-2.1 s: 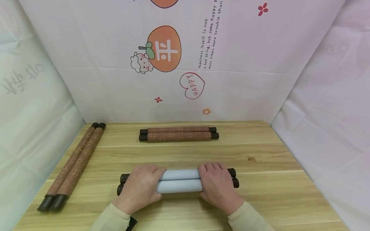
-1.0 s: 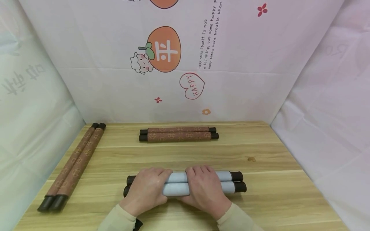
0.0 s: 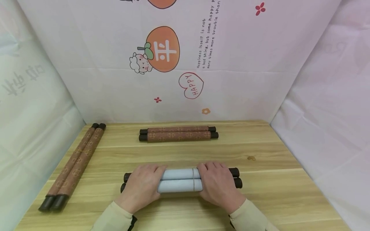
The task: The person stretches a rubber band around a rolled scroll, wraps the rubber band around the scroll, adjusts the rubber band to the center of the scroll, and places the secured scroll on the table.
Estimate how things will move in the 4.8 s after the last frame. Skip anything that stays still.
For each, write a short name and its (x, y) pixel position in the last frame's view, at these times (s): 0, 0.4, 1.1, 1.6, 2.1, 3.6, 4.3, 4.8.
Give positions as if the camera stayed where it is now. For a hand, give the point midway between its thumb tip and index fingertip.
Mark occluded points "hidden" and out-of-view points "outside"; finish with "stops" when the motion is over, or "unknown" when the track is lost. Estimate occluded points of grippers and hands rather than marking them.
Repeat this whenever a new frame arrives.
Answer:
right hand: (204, 179) (204, 179) (197, 184) (190, 184) (185, 184) (186, 182) (191, 185) (189, 177)

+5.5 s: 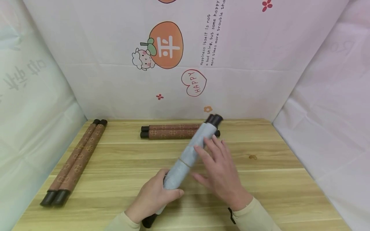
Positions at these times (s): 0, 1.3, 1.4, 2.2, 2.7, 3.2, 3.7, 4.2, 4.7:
light blue rolled scroll: (186, 164) (185, 163) (185, 163) (186, 164) (185, 163) (183, 163) (178, 162) (147, 150) (117, 145)
tan rubber band: (186, 163) (185, 162) (185, 162) (187, 163) (186, 162) (184, 161) (180, 161) (148, 148) (118, 143)
left hand: (182, 181) (187, 188) (187, 188) (188, 186) (186, 181) (180, 181) (173, 178) (144, 165) (116, 160)

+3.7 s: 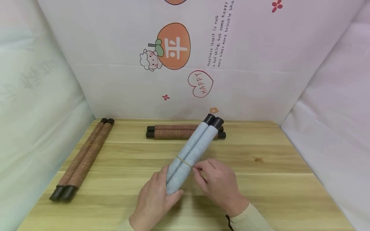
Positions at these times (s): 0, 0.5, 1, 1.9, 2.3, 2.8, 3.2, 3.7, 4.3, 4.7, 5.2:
light blue rolled scroll: (183, 163) (151, 150) (122, 144) (107, 148) (107, 148) (106, 149) stops
tan rubber band: (185, 162) (152, 148) (123, 142) (109, 145) (108, 145) (107, 147) stops
left hand: (178, 178) (149, 164) (122, 158) (109, 164) (107, 163) (106, 162) (107, 164) stops
right hand: (200, 168) (205, 166) (207, 167) (207, 169) (206, 170) (205, 171) (205, 172) (206, 172) (207, 173) (209, 172) (221, 167)

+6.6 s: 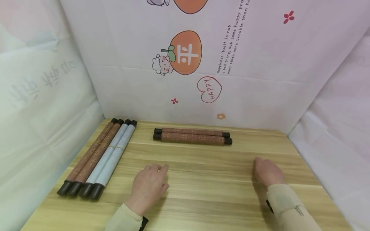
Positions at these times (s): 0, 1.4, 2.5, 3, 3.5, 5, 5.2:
tan rubber band: hidden (236, 162) (196, 170) stops
left hand: (171, 176) (184, 174) (199, 168) (196, 168) stops
right hand: (261, 165) (239, 164) (197, 173) (199, 173) (201, 172) (200, 172) (201, 175)

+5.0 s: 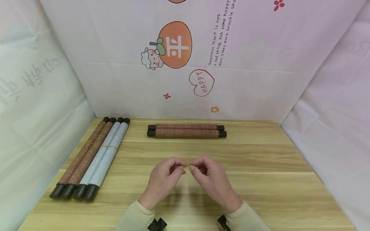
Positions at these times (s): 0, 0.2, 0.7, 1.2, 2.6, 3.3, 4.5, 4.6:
tan rubber band: (187, 166) (188, 166) (187, 170) (187, 170) (190, 165) (189, 168) (199, 167) (199, 169)
left hand: (188, 166) (189, 164) (190, 163) (190, 163) (184, 161) (199, 163) (203, 169) (203, 170)
right hand: (194, 167) (195, 170) (191, 166) (194, 169) (204, 162) (198, 165) (204, 164) (202, 162)

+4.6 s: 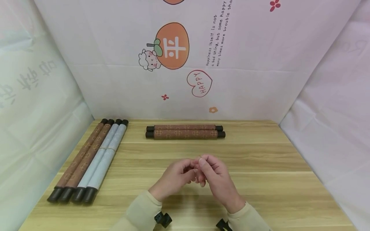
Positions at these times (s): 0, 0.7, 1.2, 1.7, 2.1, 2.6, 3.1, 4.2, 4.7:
brown patterned rolled scroll: (185, 132) (185, 132) (185, 132) (186, 131) (186, 131) (185, 132) (183, 135) (181, 142) (181, 143)
tan rubber band: (197, 169) (205, 161) (205, 163) (204, 164) (203, 164) (203, 165) (203, 165) stops
left hand: (202, 171) (191, 149) (186, 136) (184, 132) (184, 132) (183, 133) (182, 136) (179, 142) (184, 143)

